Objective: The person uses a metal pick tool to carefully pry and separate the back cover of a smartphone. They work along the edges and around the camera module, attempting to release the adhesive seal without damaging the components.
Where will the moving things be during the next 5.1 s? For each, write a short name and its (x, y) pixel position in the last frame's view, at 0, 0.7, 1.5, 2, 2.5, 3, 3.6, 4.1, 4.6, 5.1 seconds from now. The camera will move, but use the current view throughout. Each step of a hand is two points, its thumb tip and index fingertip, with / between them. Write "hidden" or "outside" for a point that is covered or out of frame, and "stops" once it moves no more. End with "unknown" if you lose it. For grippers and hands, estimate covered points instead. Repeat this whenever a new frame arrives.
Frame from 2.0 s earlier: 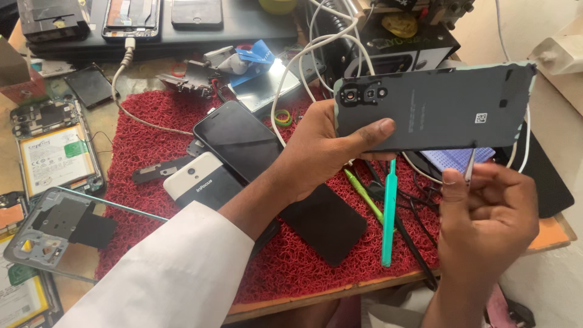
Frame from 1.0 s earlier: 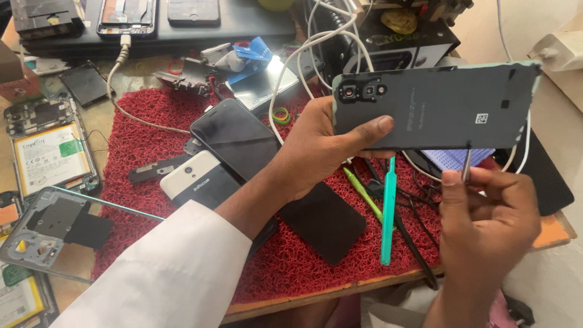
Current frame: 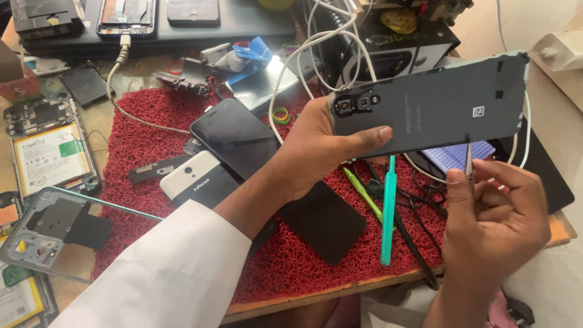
dark grey phone back cover: (428, 107) (428, 111) (428, 110) (428, 114) (427, 112) (424, 114) (423, 110) (397, 113) (407, 115) (419, 114)
metal tweezers: (470, 165) (467, 163) (461, 162) (460, 162) (459, 162) (458, 161) (454, 160) (427, 163) (434, 169) (448, 175)
left hand: (389, 133)/(392, 119) (390, 136)/(393, 123) (389, 136)/(393, 120) (390, 137)/(391, 122) (392, 136)/(395, 117) (392, 138)/(392, 119) (389, 137)/(390, 122) (375, 123)/(375, 114) (384, 124)/(387, 122) (390, 127)/(395, 126)
right hand: (456, 166)/(479, 165) (460, 164)/(465, 161) (455, 168)/(464, 169) (454, 165)/(457, 165) (456, 161)/(457, 163) (458, 163)/(457, 161) (449, 163)/(453, 164) (425, 169)/(428, 167) (424, 171)/(440, 171) (436, 173)/(453, 168)

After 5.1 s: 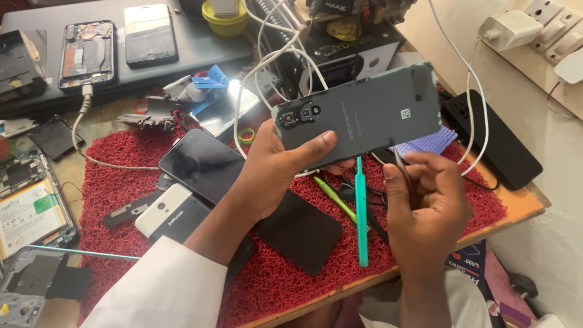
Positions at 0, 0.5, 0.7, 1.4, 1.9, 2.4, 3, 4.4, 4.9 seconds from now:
dark grey phone back cover: (359, 117) (364, 114) (363, 115) (365, 117) (364, 120) (364, 121) (364, 121) (355, 101) (355, 104)
metal tweezers: (402, 169) (405, 166) (401, 161) (400, 164) (398, 163) (394, 162) (394, 168) (386, 161) (383, 160)
left hand: (333, 135)/(342, 131) (334, 138)/(340, 127) (334, 137)/(342, 128) (335, 138)/(341, 128) (336, 139)/(342, 131) (336, 140)/(343, 131) (335, 140)/(342, 132) (321, 127)/(329, 115) (322, 128)/(330, 120)
right hand: (390, 169)/(406, 161) (393, 168)/(406, 161) (398, 168)/(404, 158) (392, 166)/(403, 162) (390, 170)/(400, 165) (389, 168)/(393, 164) (385, 171)/(395, 162) (377, 174)/(394, 166) (377, 170)/(387, 164)

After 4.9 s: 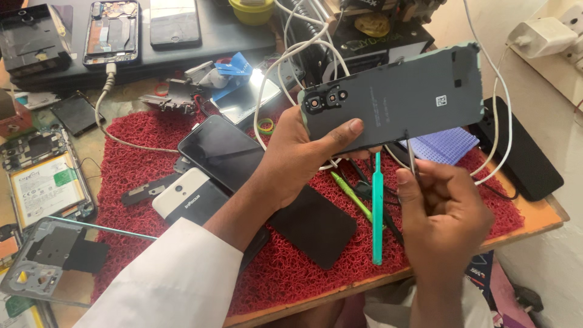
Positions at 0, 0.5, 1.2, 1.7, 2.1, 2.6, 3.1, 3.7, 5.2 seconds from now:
dark grey phone back cover: (393, 102) (392, 105) (394, 111) stops
left hand: (357, 124)/(363, 117) (358, 127)/(365, 123) (363, 135)/(366, 130) (364, 137)/(369, 122) (365, 138)/(367, 125) (362, 135)/(364, 126) stops

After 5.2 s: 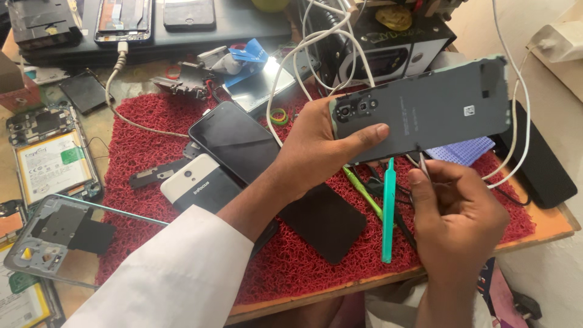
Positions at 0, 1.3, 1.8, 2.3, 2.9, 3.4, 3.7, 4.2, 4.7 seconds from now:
metal tweezers: (424, 168) (416, 162) (415, 161) (414, 162) (416, 169) (414, 171) (414, 163) (411, 162) (410, 165)
right hand: (415, 171)/(425, 167) (415, 169)/(418, 162) (411, 169)/(414, 164) (415, 170)/(417, 162) (408, 174)/(420, 167) (404, 177)/(418, 170) (413, 166)/(417, 161) (408, 170)/(417, 162) (407, 173)/(414, 165)

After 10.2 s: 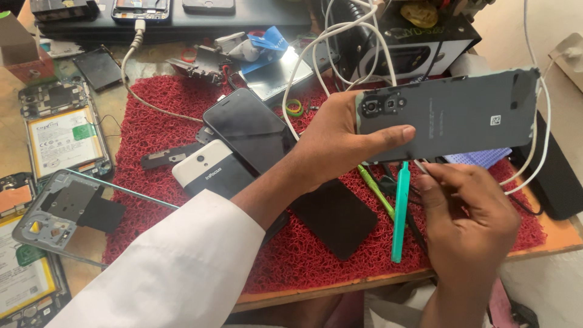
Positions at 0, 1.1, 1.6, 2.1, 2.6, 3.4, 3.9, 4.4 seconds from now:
dark grey phone back cover: (446, 117) (441, 111) (432, 96) (446, 97) (447, 100) (448, 108) (452, 108) (456, 108)
left hand: (410, 135)/(402, 120) (408, 130)/(404, 117) (406, 135)/(403, 71) (405, 137)/(411, 85) (406, 141)/(410, 91) (408, 145)/(414, 112) (410, 146)/(415, 117) (413, 144)/(418, 118)

